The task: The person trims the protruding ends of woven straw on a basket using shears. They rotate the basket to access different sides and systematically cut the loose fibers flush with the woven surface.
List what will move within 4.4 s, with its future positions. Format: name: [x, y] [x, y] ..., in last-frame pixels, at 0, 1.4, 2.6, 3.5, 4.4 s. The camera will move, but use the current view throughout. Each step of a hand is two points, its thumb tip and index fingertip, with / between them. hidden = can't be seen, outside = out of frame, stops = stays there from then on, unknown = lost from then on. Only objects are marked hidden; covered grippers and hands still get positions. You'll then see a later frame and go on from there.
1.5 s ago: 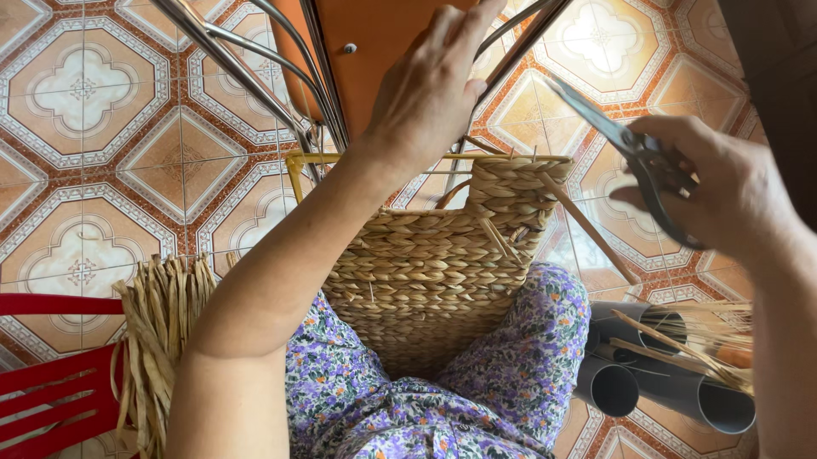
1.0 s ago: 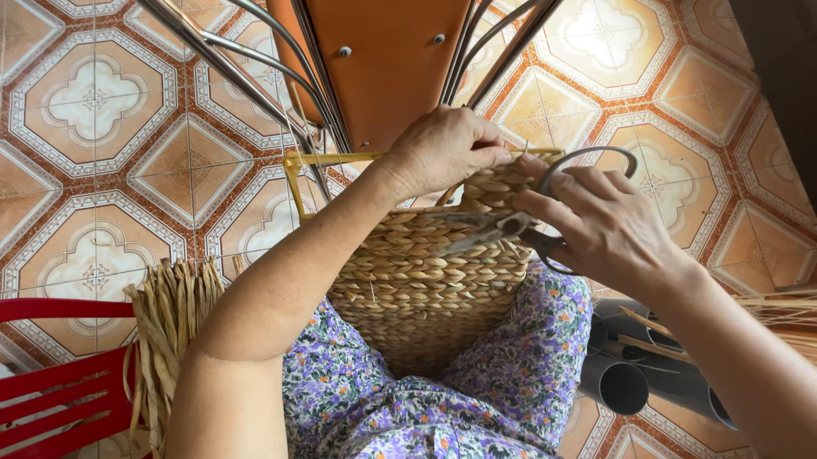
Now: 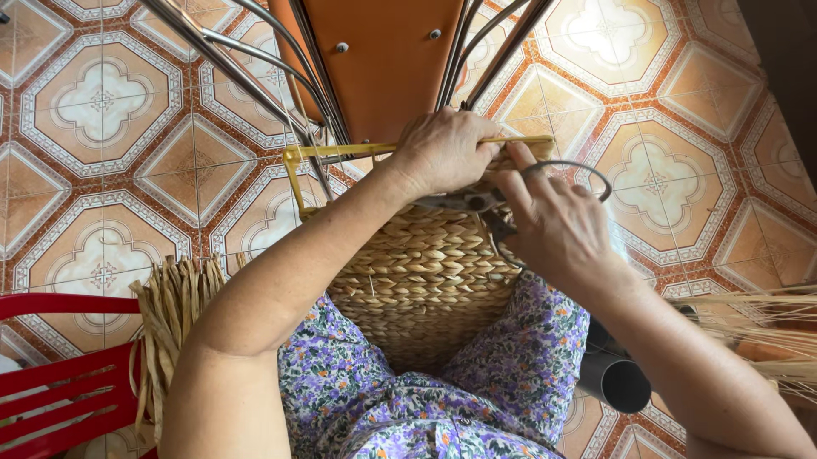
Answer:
dark-handled metal shears: [483, 203] [615, 242] [599, 231] [541, 267] [507, 267]
woven straw basket panel: [428, 255] [430, 260] [418, 238] stops
short straw offcut: hidden [566, 225] [442, 240] [409, 231] [349, 186]
left hand: [484, 145]/[484, 158] [538, 197]/[555, 167] [473, 244]/[478, 247] [430, 227]/[425, 226] [447, 109]/[427, 111]
right hand: [485, 225]/[500, 173] [590, 267]/[629, 226] [582, 246]/[608, 214] [541, 308]/[541, 245] [520, 310]/[505, 249]

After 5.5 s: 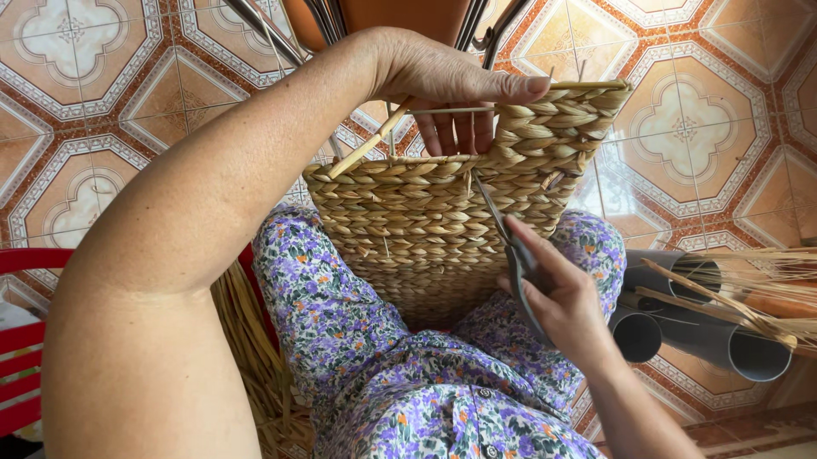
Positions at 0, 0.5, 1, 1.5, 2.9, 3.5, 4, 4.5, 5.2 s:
dark-handled metal shears: [512, 245] [513, 230] [533, 254] [522, 217] [645, 243] [623, 194] [608, 194] [611, 199] [658, 206]
short straw offcut: [370, 140] [359, 126] [369, 134] [368, 131] hidden hidden hidden hidden hidden
left hand: [534, 92]/[479, 147] [531, 83]/[482, 143] [541, 93]/[481, 149] [542, 96]/[485, 147] outside [563, 161]/[558, 154] [583, 129]/[578, 128] [540, 189]/[541, 178] [463, 319]/[472, 296]
right hand: [520, 281]/[521, 216] [523, 279]/[516, 207] [546, 298]/[537, 229] [534, 272]/[522, 198] [634, 263]/[662, 221] [607, 209]/[636, 178] [599, 214]/[623, 175] [614, 214]/[618, 183] [627, 235]/[669, 197]

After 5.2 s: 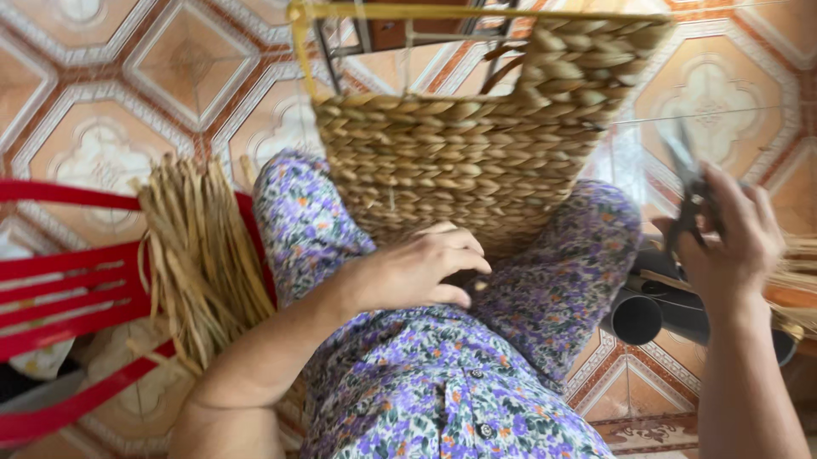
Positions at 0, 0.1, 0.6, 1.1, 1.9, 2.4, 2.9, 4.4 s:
dark-handled metal shears: [692, 189] [705, 219] [615, 151] [687, 107] [650, 90] [658, 92] [667, 105] [768, 432]
woven straw basket panel: [460, 147] [460, 147] [469, 163] [480, 124] [469, 135] [487, 108] [505, 110] [477, 264]
left hand: [481, 286]/[492, 264] [423, 243]/[428, 214] [354, 150]/[347, 164] [329, 115]/[344, 117] outside unknown
right hand: [655, 219]/[706, 179] [663, 240]/[716, 206] [578, 190]/[623, 152] [626, 149]/[690, 100] [598, 131]/[664, 83] [599, 137]/[666, 87] [615, 135]/[681, 88] [675, 397]/[709, 360]

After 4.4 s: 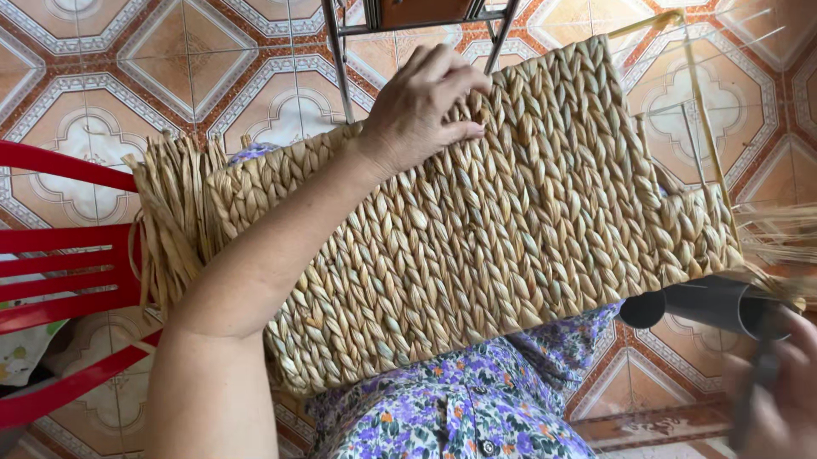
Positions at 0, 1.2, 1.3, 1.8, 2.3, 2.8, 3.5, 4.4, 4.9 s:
dark-handled metal shears: [762, 372] [600, 200] [602, 213] [592, 214] [593, 231] [558, 274] [521, 257] [576, 272] [552, 271]
woven straw basket panel: [472, 223] [465, 223] [465, 223] [456, 219] [465, 198] [433, 198] stops
left hand: [488, 131]/[486, 91] [406, 62]/[398, 45] [368, 86]/[361, 70] [358, 115]/[352, 120] [361, 116]/[357, 109] [472, 218]/[468, 206] [471, 216]/[461, 215] [246, 157]/[236, 143] [273, 269]/[269, 256]
right hand: [671, 350]/[701, 311] [590, 238]/[609, 182] [594, 249]/[613, 196] [585, 251]/[608, 203] [583, 262]/[607, 217] [565, 316]/[566, 261] [542, 301]/[530, 246] [571, 304]/[589, 266] [542, 303]/[559, 261]

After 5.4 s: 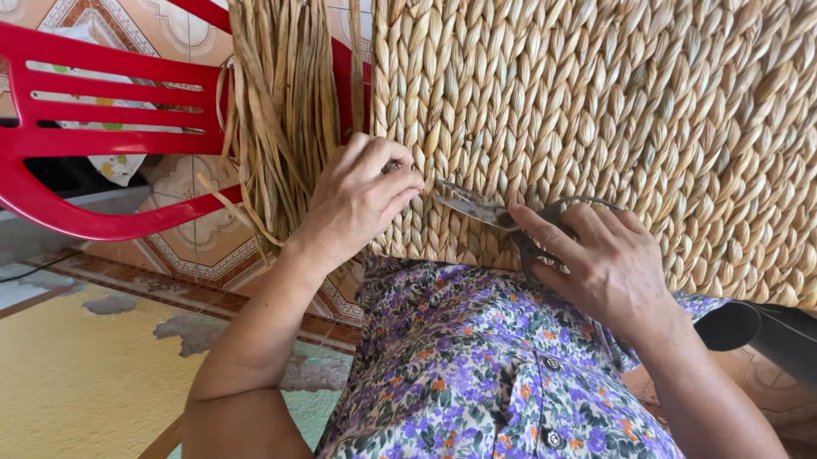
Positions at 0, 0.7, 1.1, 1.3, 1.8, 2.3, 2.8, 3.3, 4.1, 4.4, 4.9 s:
dark-handled metal shears: [513, 221] [556, 234] outside outside outside outside outside outside outside outside outside
woven straw basket panel: [600, 134] [600, 134] [633, 136] [641, 142] [755, 139] [632, 143] [566, 146] stops
left hand: [421, 196]/[416, 185] [382, 153]/[384, 140] [524, 267]/[580, 232] [532, 256]/[591, 225] [599, 131]/[662, 142] outside outside outside/[804, 135] outside outside outside
right hand: [535, 269]/[517, 206] [578, 272]/[577, 218] [791, 330]/outside [769, 328]/outside outside outside [749, 340]/outside [766, 302]/outside outside outside [792, 279]/outside

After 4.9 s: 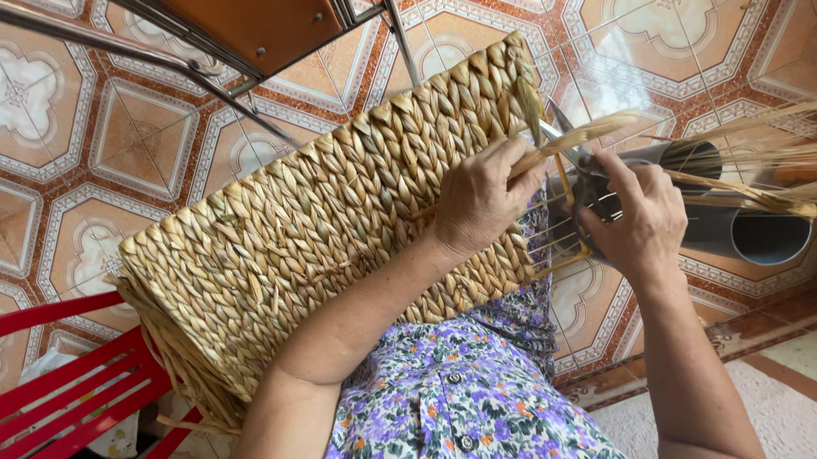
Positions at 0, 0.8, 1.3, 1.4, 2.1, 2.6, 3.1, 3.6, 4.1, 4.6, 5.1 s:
dark-handled metal shears: [585, 163] [631, 166] [568, 226] [529, 222] [449, 172] [452, 175] [472, 192] [449, 177] [440, 174] [565, 208] [546, 213]
bunch of long straw offcuts: [536, 156] [579, 301] [198, 147] [262, 153] [358, 128] [362, 138] [386, 173] [356, 147] [345, 153] [11, 292] hidden
left hand: [546, 165]/[528, 172] [555, 288]/[558, 291] [227, 164]/[239, 160] [299, 172]/[298, 176] [391, 135]/[382, 129] [399, 143]/[389, 148] [420, 171]/[410, 180] [406, 146]/[395, 158] [398, 145]/[394, 157] [65, 278]/[51, 279] [296, 223]/[294, 214]
right hand: [582, 208]/[601, 155] [598, 190]/[634, 149] [552, 258]/[575, 214] [532, 256]/[539, 208] [474, 219]/[455, 162] [475, 221]/[461, 166] [490, 238]/[476, 180] [471, 227]/[454, 168] [463, 221]/[448, 166] [546, 230]/[568, 189] [543, 251]/[556, 202]

